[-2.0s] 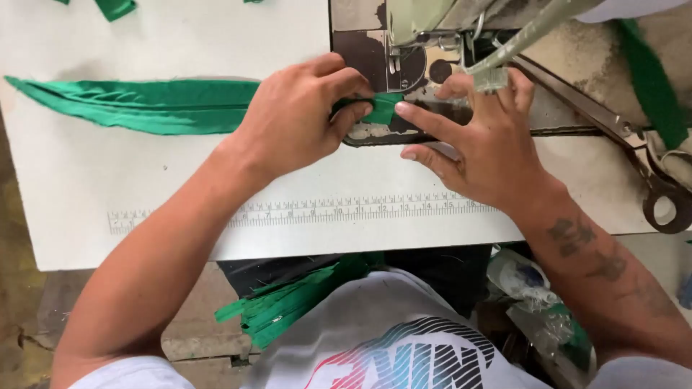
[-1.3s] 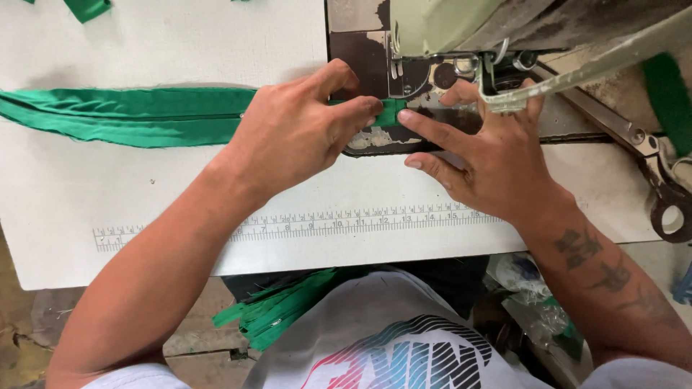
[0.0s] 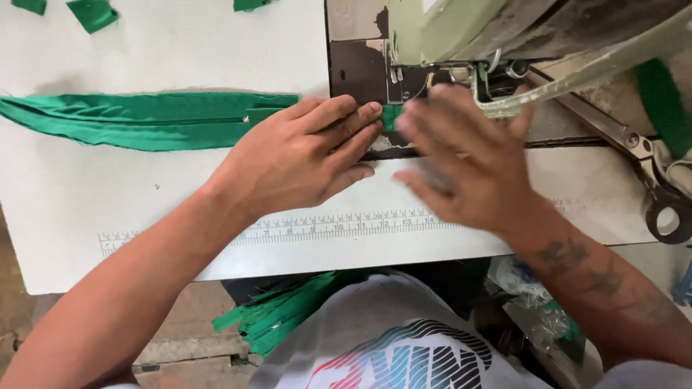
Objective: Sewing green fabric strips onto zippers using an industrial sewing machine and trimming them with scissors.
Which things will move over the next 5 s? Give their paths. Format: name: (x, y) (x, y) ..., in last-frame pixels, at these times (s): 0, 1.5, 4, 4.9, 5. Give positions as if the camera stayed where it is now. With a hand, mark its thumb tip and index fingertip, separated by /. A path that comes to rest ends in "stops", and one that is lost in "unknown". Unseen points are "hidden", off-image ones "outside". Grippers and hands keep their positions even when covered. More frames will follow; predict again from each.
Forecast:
green zipper with fabric strips: (200, 121) (197, 107) hidden (48, 179) (94, 174)
left hand: (375, 172)/(378, 124) (375, 144)/(377, 85) unknown
right hand: (392, 173)/(403, 124) (515, 23)/(448, 43) unknown

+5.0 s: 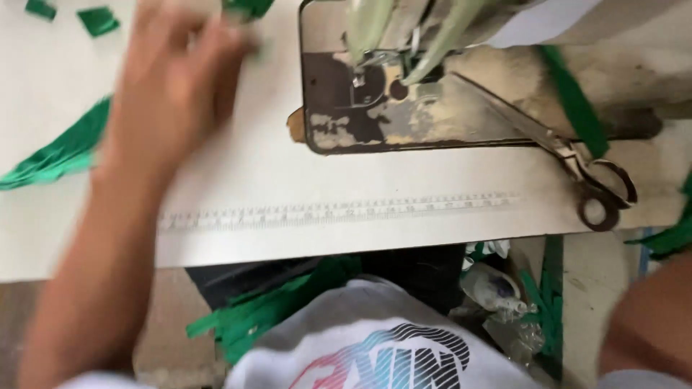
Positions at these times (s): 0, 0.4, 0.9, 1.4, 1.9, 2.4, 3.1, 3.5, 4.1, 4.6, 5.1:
green zipper with fabric strips: (86, 138) (147, 163) (141, 173) (146, 172) (151, 160) (154, 174) (123, 179) (136, 200) (171, 207) (173, 206) (167, 206)
large metal scissors: (562, 149) (497, 141) (431, 179) (408, 207) (520, 195) (553, 157) stops
left hand: (239, 41)/(243, 35) (316, 207)/(314, 209) (307, 204)/(305, 214) (309, 212)/(305, 216) (283, 199)/(302, 193) (269, 187)/(277, 175) (301, 233)/(294, 214) (289, 225)/(279, 152) (328, 218)/(339, 190) (327, 214)/(348, 185) (316, 213)/(332, 207)
right hand: (561, 146)/(626, 85) (480, 135)/(493, 126) (386, 182)/(417, 180) (382, 218)/(410, 210) (453, 179)/(455, 151) (374, 115)/(386, 90) (407, 95)/(430, 133) (342, 199)/(331, 174) (392, 184)/(369, 173) (396, 168)/(397, 163) (321, 243)/(342, 193)

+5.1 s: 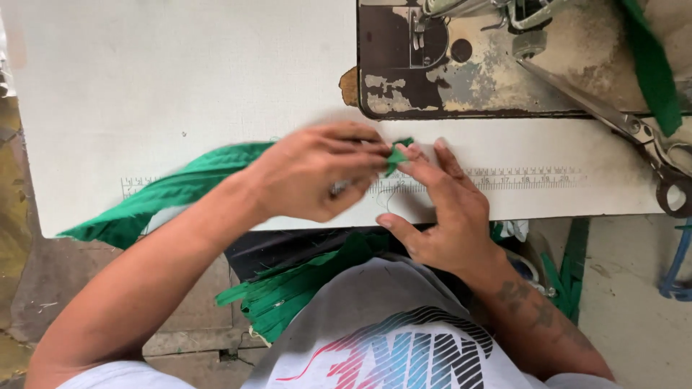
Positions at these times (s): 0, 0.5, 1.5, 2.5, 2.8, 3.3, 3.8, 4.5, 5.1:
green zipper with fabric strips: (222, 170) (220, 167) (227, 172) (241, 181) (247, 181) (260, 178) (258, 175) (259, 173) (254, 189)
large metal scissors: (638, 130) (638, 130) (638, 130) (633, 128) (624, 139) (500, 263) (488, 261) (472, 243) (565, 168)
left hand: (374, 183)/(389, 177) (354, 174)/(368, 164) (373, 151)/(373, 138) (382, 156)/(401, 138) (388, 158)/(404, 137) (387, 148)/(409, 134) (382, 147)/(409, 132) (382, 147)/(410, 129) (380, 146)/(404, 132)
right hand: (377, 215)/(402, 163) (351, 225)/(387, 148) (411, 171)/(422, 135) (658, 167)/(657, 131) (651, 217)/(644, 151) (554, 351)/(517, 272) (525, 346)/(504, 270) (481, 331)/(487, 249) (557, 210)/(575, 182)

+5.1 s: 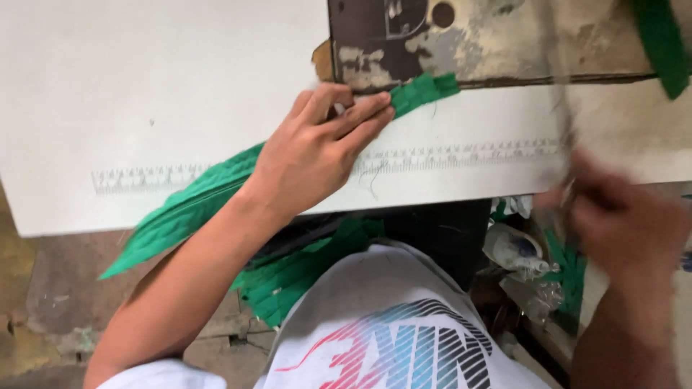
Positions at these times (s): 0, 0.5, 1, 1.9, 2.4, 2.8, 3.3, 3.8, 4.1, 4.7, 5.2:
green zipper with fabric strips: (232, 178) (261, 225) (352, 194) (406, 195) (405, 198) (392, 198) (389, 194) (382, 178) stops
large metal scissors: (566, 140) (608, 43) stops
narrow green fabric offcut: hidden hidden (369, 104) outside stops
left hand: (364, 127)/(387, 110) (374, 135)/(376, 116) (364, 120)/(364, 117) (410, 150)/(399, 108) (406, 151)/(398, 109) (407, 162)/(402, 115) (389, 133)/(387, 90) (393, 90)/(374, 59) (387, 50)/(397, 33) (408, 69)/(398, 40) (398, 47)/(402, 24)
right hand: (557, 186)/(576, 154) (390, 158)/(398, 94) (423, 138)/(400, 92) (407, 38)/(413, 31) (394, 64)/(407, 52) (402, 101)/(394, 85) (394, 119)/(401, 85) (406, 66)/(405, 42) (407, 73)/(412, 42) (415, 62)/(407, 49) (412, 69)/(416, 41)

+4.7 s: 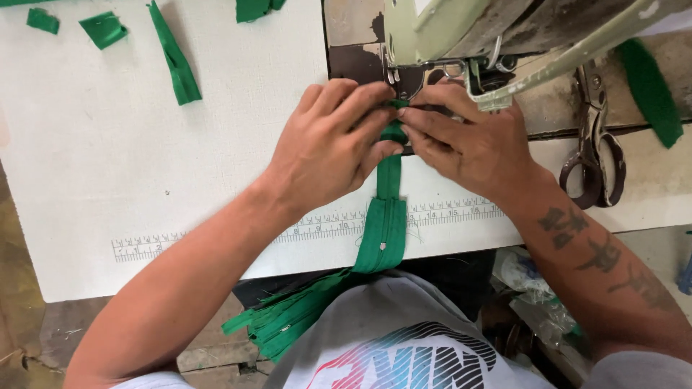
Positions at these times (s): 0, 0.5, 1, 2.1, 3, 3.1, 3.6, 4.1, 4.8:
green zipper with fabric strips: (382, 238) (383, 238) (382, 234) (384, 241) (338, 217) (321, 218) (351, 238) (284, 133) (223, 119)
left hand: (402, 144)/(392, 113) (393, 120)/(395, 97) (403, 118)/(392, 104) (391, 114)/(385, 113) (364, 160)/(377, 110) (347, 134)/(362, 109) (270, 147)/(290, 108) (251, 109)/(291, 87) (381, 177)/(387, 130)
right hand: (409, 128)/(402, 117) (407, 132)/(409, 108) (419, 129)/(413, 104) (407, 131)/(403, 118) (382, 191)/(401, 145) (372, 195)/(395, 143) (375, 203)/(396, 140) (382, 194)/(392, 143) (393, 182)/(397, 133)

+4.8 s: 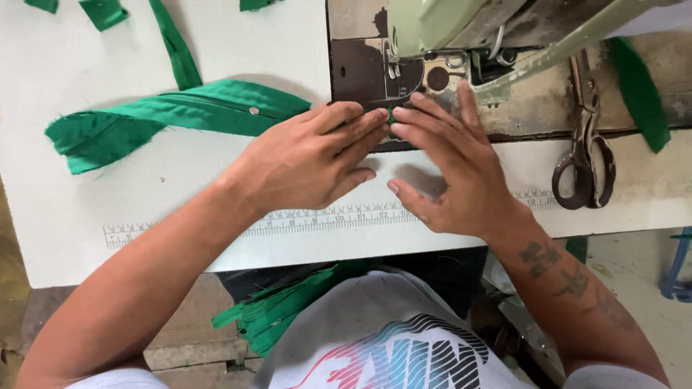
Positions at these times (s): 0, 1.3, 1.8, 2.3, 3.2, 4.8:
green zipper with fabric strips: (222, 108) (222, 108) (220, 86) (223, 84) (217, 89) (177, 92)
left hand: (378, 172)/(386, 126) (377, 178)/(383, 131) (380, 150)/(384, 93) (387, 144)/(382, 87) (385, 141)/(388, 87) (345, 43)/(337, 51)
right hand: (389, 178)/(395, 129) (407, 159)/(404, 122) (393, 138)/(400, 91) (395, 130)/(403, 83) (613, 67)/(625, 84) unknown

